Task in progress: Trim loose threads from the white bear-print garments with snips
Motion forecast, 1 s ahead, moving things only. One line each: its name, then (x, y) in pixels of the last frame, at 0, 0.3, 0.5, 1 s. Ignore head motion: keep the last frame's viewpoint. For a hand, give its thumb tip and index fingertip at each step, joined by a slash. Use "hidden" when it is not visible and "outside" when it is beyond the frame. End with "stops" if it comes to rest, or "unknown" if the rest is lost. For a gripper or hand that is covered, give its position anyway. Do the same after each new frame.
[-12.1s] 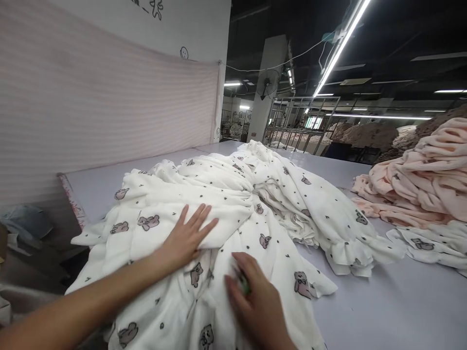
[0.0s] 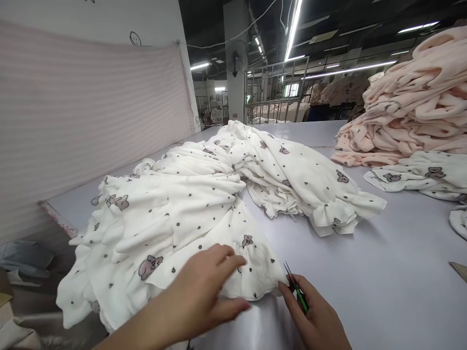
green-handled thread snips: (296, 289) (277, 287) (267, 285) (291, 269)
left hand: (248, 301)/(248, 265) (242, 277)/(248, 273) (238, 268)/(242, 264) (257, 285)/(248, 266)

